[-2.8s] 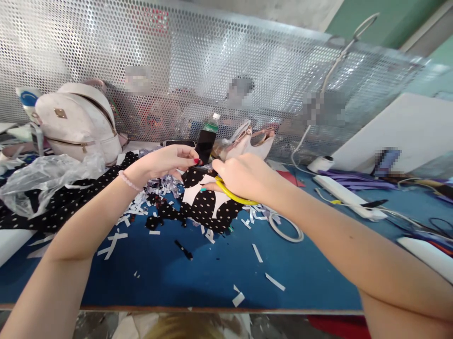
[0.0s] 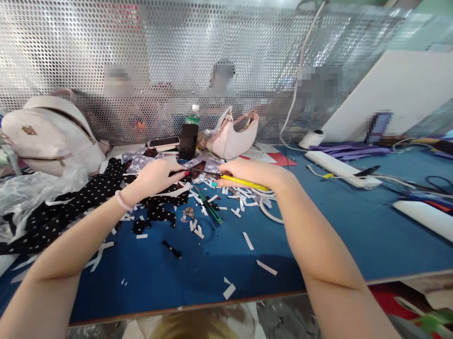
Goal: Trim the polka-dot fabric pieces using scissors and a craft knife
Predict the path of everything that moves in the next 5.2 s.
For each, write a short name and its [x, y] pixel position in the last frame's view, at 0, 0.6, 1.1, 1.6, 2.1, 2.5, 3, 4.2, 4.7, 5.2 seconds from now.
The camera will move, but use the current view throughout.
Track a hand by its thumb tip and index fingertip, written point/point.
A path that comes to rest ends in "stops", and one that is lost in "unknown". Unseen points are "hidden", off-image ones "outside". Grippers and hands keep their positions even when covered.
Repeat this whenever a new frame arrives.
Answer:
left hand: [185, 174]/[185, 176] [183, 169]/[186, 169] [185, 169]/[173, 179] [187, 179]/[180, 176] [185, 170]/[185, 173] [186, 169]/[186, 171] stops
right hand: [215, 183]/[231, 182] [216, 185]/[226, 174] [214, 179]/[227, 173] [211, 173]/[223, 169] [213, 173]/[225, 170] [218, 181]/[228, 174] [214, 180]/[219, 173] [211, 178]/[217, 171] stops

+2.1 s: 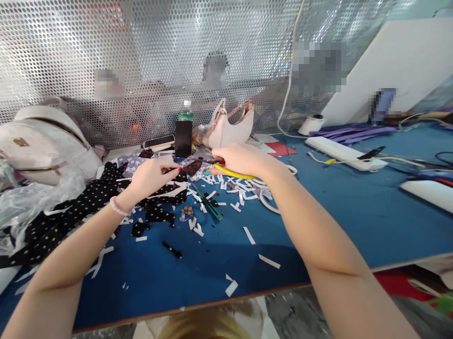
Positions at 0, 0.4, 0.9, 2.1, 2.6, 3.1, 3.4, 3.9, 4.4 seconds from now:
scissors with yellow and red handles: [217, 166] [219, 172] [214, 175] [213, 174] [213, 174] [211, 174] [210, 174] [209, 175] [205, 177]
right hand: [207, 170]/[220, 166] [212, 178]/[223, 170] [208, 177]/[213, 169] [205, 176]/[211, 168] [207, 176]/[215, 168] [204, 175]/[211, 168] [205, 174]/[210, 167] [204, 171]/[207, 166] [207, 169]/[204, 168]

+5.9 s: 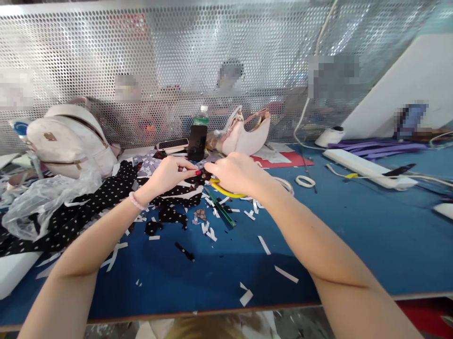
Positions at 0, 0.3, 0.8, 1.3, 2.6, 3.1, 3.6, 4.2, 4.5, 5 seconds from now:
scissors with yellow and red handles: [213, 182] [214, 182] [214, 183] [210, 184] [208, 196] [208, 195] [208, 195] [208, 190] stops
left hand: [197, 173]/[199, 174] [194, 166]/[197, 167] [189, 174]/[190, 178] [188, 174]/[190, 177] [184, 185]/[183, 188] [187, 179]/[185, 184] [192, 181]/[189, 186] [188, 174]/[186, 179] stops
right hand: [216, 173]/[211, 172] [216, 174]/[213, 172] [217, 175]/[214, 175] [203, 183]/[210, 173] [201, 191]/[208, 183] [203, 188]/[208, 181] [203, 190]/[208, 181] [203, 188]/[209, 177] [205, 192]/[212, 179] [200, 191]/[211, 178]

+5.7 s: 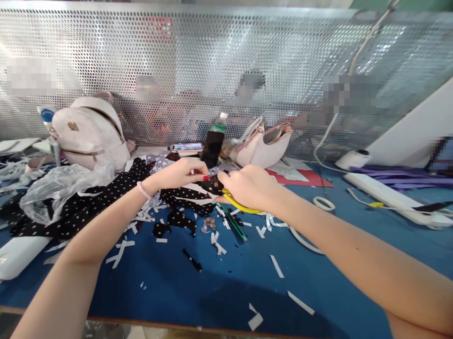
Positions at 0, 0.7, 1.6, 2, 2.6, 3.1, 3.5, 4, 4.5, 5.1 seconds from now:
scissors with yellow and red handles: [226, 194] [221, 185] [225, 186] [219, 185] [229, 185] [225, 185] [222, 187] [219, 187] [219, 192] [219, 193]
left hand: [207, 176]/[204, 181] [208, 170]/[205, 173] [208, 170]/[205, 172] [208, 169]/[205, 172] [207, 167]/[203, 170] [205, 169]/[204, 172] [205, 168]/[202, 173] [192, 176]/[192, 173] [196, 174]/[199, 176] [198, 173]/[200, 176]
right hand: [215, 194]/[226, 182] [212, 185]/[223, 174] [214, 185]/[224, 174] [206, 185]/[219, 174] [217, 186]/[230, 175] [213, 189]/[226, 177] [208, 188]/[223, 177] [210, 187]/[221, 177] [207, 192]/[221, 180] [206, 192]/[221, 181]

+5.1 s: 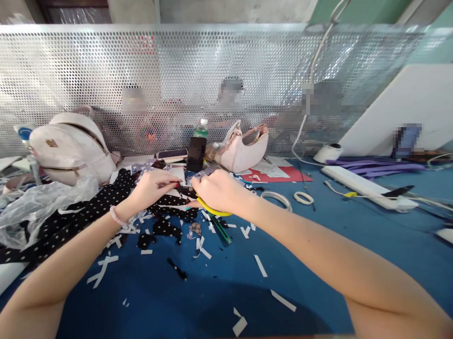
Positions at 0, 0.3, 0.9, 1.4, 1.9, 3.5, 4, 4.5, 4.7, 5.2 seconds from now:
black polka-dot fabric panel with white paper pattern: [175, 203] [174, 204] [173, 202] [172, 202] [173, 195] [150, 168] [148, 167] [168, 164] [173, 165] [165, 166]
scissors with yellow and red handles: [200, 200] [199, 200] [198, 195] [197, 194] [236, 178] [234, 199] stops
left hand: [177, 182]/[180, 184] [176, 185]/[181, 185] [180, 180]/[183, 179] [180, 180]/[183, 180] [169, 167]/[174, 161] [139, 161]/[139, 164] [138, 160]/[137, 163] [155, 157]/[156, 159] [158, 158]/[160, 160] [157, 165]/[161, 167]
right hand: [187, 199]/[201, 187] [187, 201]/[201, 188] [191, 203]/[201, 184] [188, 197]/[200, 184] [224, 178]/[235, 173] unknown

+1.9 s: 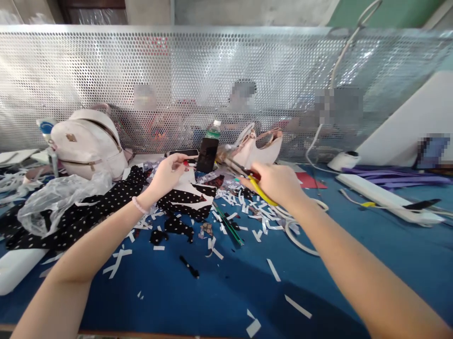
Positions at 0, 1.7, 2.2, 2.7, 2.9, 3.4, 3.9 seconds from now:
black polka-dot fabric panel with white paper pattern: [187, 193] [162, 165] [160, 164] [181, 162] [187, 164] [178, 164] [181, 168]
scissors with yellow and red handles: [253, 180] [250, 201] [250, 201] [250, 201] [250, 201] [250, 201] [253, 197]
left hand: [184, 165]/[189, 160] [151, 158]/[151, 161] [151, 157]/[150, 160] [170, 155]/[170, 157] [173, 156]/[175, 158] [170, 162]/[173, 165] [168, 167]/[167, 168]

